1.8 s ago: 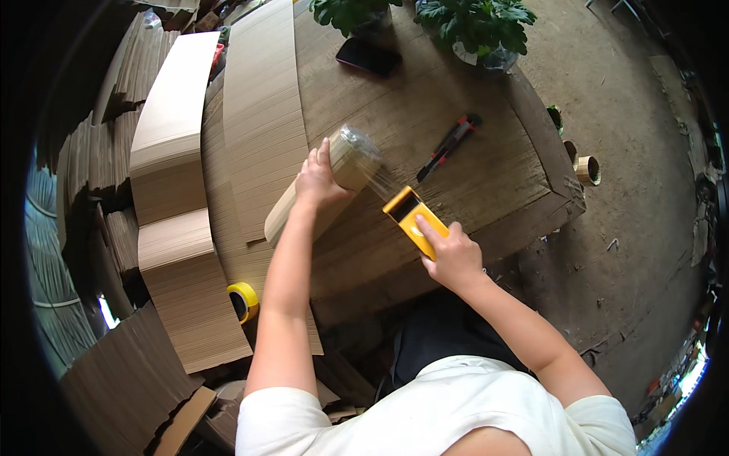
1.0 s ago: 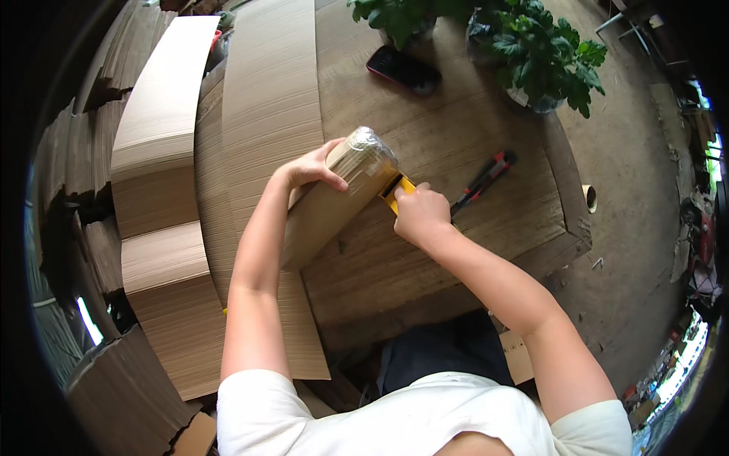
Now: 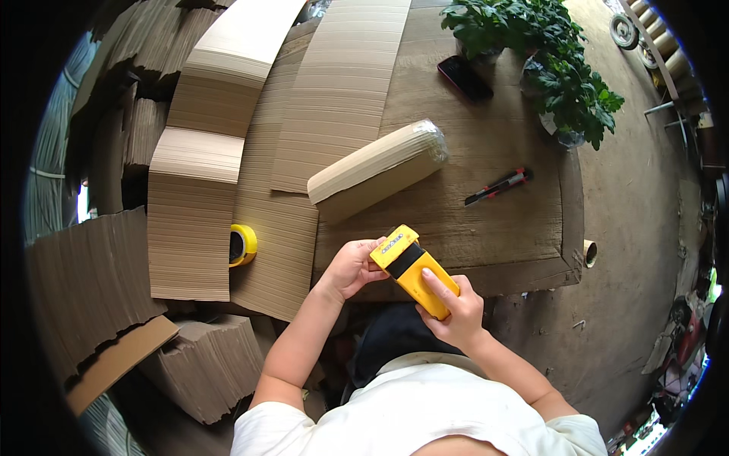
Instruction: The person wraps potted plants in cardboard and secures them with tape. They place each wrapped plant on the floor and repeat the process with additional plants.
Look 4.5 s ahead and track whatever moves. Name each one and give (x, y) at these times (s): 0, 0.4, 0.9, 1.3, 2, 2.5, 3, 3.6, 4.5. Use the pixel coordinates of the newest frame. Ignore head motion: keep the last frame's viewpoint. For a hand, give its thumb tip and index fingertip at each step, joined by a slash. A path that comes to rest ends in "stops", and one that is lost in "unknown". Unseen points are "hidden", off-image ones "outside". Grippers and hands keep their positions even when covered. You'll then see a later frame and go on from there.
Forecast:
cardboard-wrapped plant tube: (378, 171) (378, 171) (393, 175) (396, 178) (409, 136) (487, 112) (459, 116) (450, 95) (403, 113)
yellow tape dispenser: (417, 274) (376, 257) (359, 239) (366, 242) (446, 228) (504, 232) (476, 217) (456, 189) (428, 225)
left hand: (379, 234)/(393, 242) (332, 155)/(335, 160) (343, 163)/(339, 163) (346, 174)/(342, 163) (433, 125)/(424, 144) (540, 109)/(518, 111) (460, 126)/(435, 133) (467, 63)/(443, 75) (405, 69)/(391, 90)
right hand: (421, 305)/(425, 271) (383, 292)/(383, 258) (370, 274)/(363, 239) (373, 276)/(370, 241) (459, 241)/(478, 199) (497, 237)/(497, 203) (477, 216)/(478, 177) (462, 189)/(460, 153) (435, 224)/(435, 184)

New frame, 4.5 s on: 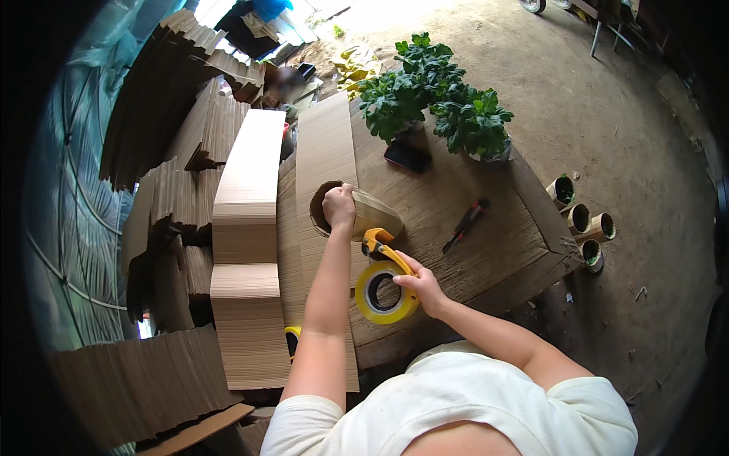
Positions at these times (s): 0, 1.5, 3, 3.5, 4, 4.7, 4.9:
cardboard-wrapped plant tube: (359, 213) (350, 227) (626, 292) (608, 265) (614, 256) hidden hidden
yellow tape dispenser: (386, 280) (439, 274) (476, 264) (476, 264) (476, 264) (495, 255) (485, 254)
corrugated cardboard sheet: (326, 165) (326, 165) (326, 165) (326, 165) (326, 165) (327, 210) (325, 213)
left hand: (348, 183)/(348, 200) (352, 217)/(336, 221) (513, 370)/(494, 377) (533, 376)/(521, 386) (535, 376)/(525, 384) (329, 271)/(309, 273) (325, 268)/(304, 270)
right hand: (397, 278)/(397, 251) (430, 298)/(423, 273) (622, 312)/(622, 312) (608, 279)/(607, 277) (613, 270)/(612, 272) (503, 282)/(500, 262) (493, 279)/(489, 262)

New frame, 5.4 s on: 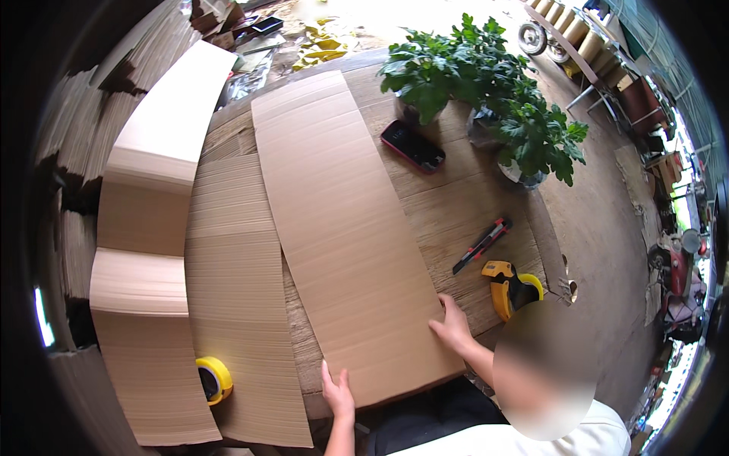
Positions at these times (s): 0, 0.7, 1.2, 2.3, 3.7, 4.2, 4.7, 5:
corrugated cardboard sheet: (345, 234) (348, 206) (338, 195) (348, 236) stops
leafy potted plant: (421, 82) (433, 84) (428, 91) (382, 215) (402, 389) (412, 405) (410, 386) (400, 382)
left hand: (347, 371)/(323, 359) (383, 262)/(371, 244) (380, 274)/(368, 253) (388, 262)/(377, 253) (360, 384)/(367, 382) (445, 387)/(459, 382) (397, 332)/(385, 322) (419, 392)/(417, 387)
right hand: (429, 321)/(440, 296) (419, 120)/(447, 106) (432, 123)/(429, 118) (406, 229)/(410, 211) (437, 364)/(441, 320) (438, 363)/(444, 320) (429, 363)/(441, 316) (424, 354)/(440, 311)

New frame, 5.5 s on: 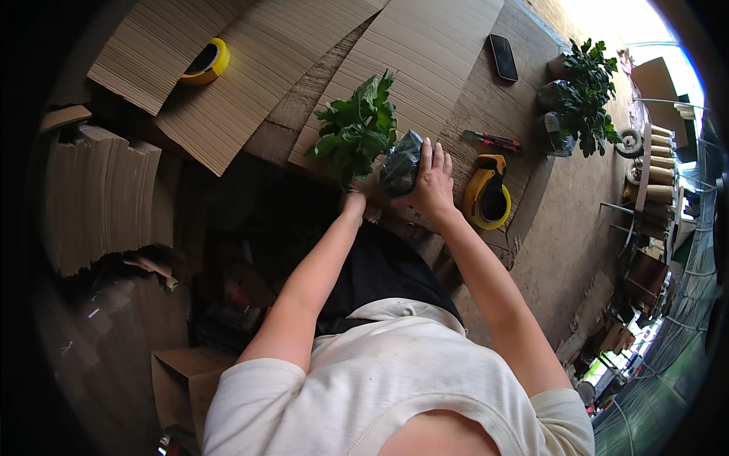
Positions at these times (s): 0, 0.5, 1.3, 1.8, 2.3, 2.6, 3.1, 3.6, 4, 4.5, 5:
corrugated cardboard sheet: (410, 80) (411, 71) (420, 72) (420, 70) (422, 70) (419, 69) (410, 67) (409, 67) (410, 56) stops
leafy potted plant: (374, 142) (375, 142) (377, 144) (374, 147) (373, 138) (380, 140) (377, 143) (379, 130) (393, 107) (413, 101) (402, 110)
left hand: (372, 181)/(372, 184) (370, 191)/(372, 191) (377, 183)/(380, 176) (383, 192)/(387, 183) (388, 178)/(399, 179) (385, 170)/(404, 172) (393, 179)/(403, 190) (398, 175)/(424, 154) (405, 163)/(435, 117) (412, 142)/(435, 109) (430, 141)/(434, 112)
right hand: (397, 202)/(427, 140) (393, 165)/(421, 133) (400, 172)/(422, 134) (392, 165)/(420, 138) (401, 140)/(430, 143) (400, 202)/(431, 154) (417, 191)/(426, 163) (420, 193)/(433, 151) (431, 175)/(437, 124) (447, 131)/(435, 148) (452, 127)/(433, 131)

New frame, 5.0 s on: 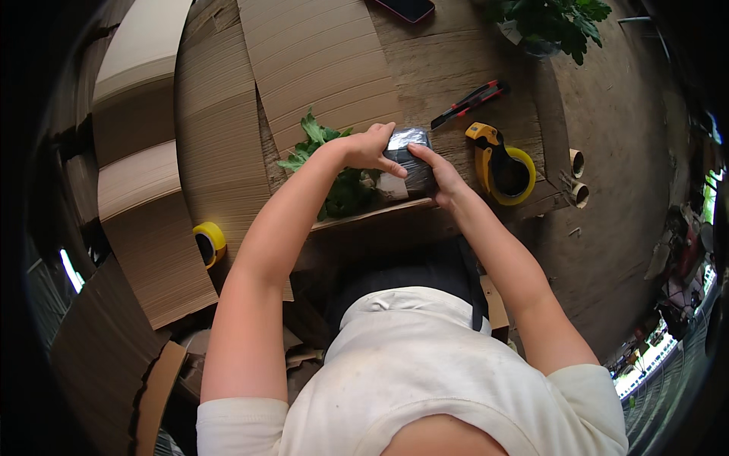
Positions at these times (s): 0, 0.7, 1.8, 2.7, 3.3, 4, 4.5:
corrugated cardboard sheet: (325, 80) (322, 95) (322, 101) (321, 89) (308, 114) (301, 132) (301, 130)
leafy potted plant: (359, 169) (357, 166) (351, 165) (347, 173) (345, 200) (365, 174) (314, 170)
left hand: (403, 180)/(390, 124) (409, 169)/(392, 111) (416, 196)/(409, 144) (409, 205)/(399, 139) (407, 217)/(397, 166) (354, 176)/(345, 162) (386, 174)/(360, 137)
right hand: (412, 144)/(402, 152) (418, 140)/(410, 150) (422, 148)/(417, 151) (422, 147)/(403, 158) (402, 199)/(398, 182) (382, 146)/(387, 147) (373, 124)/(386, 123)

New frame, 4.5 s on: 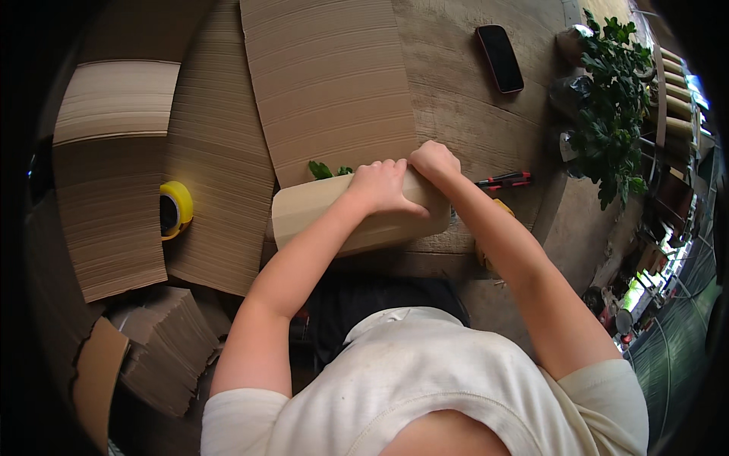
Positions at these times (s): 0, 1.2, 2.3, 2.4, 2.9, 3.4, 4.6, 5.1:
corrugated cardboard sheet: (339, 125) (331, 164) (316, 157) (315, 155) (311, 157) (384, 174) (386, 174) (379, 184)
leafy potted plant: (336, 174) (332, 227) hidden hidden (432, 218) (423, 275) (417, 270) (423, 277)
left hand: (422, 218)/(398, 164) (407, 241)/(391, 205) (349, 209)/(334, 216) (364, 206)/(344, 203) (406, 253)/(388, 183) (386, 291)/(417, 243) (399, 255)/(395, 239) (401, 271)/(400, 250)
right hand: (416, 158)/(422, 159) (414, 222)/(413, 211) (402, 181)/(410, 185) (403, 179)/(411, 183) (394, 178)/(395, 179) (426, 240)/(421, 233) (495, 220)/(521, 213) (502, 173)/(501, 167)

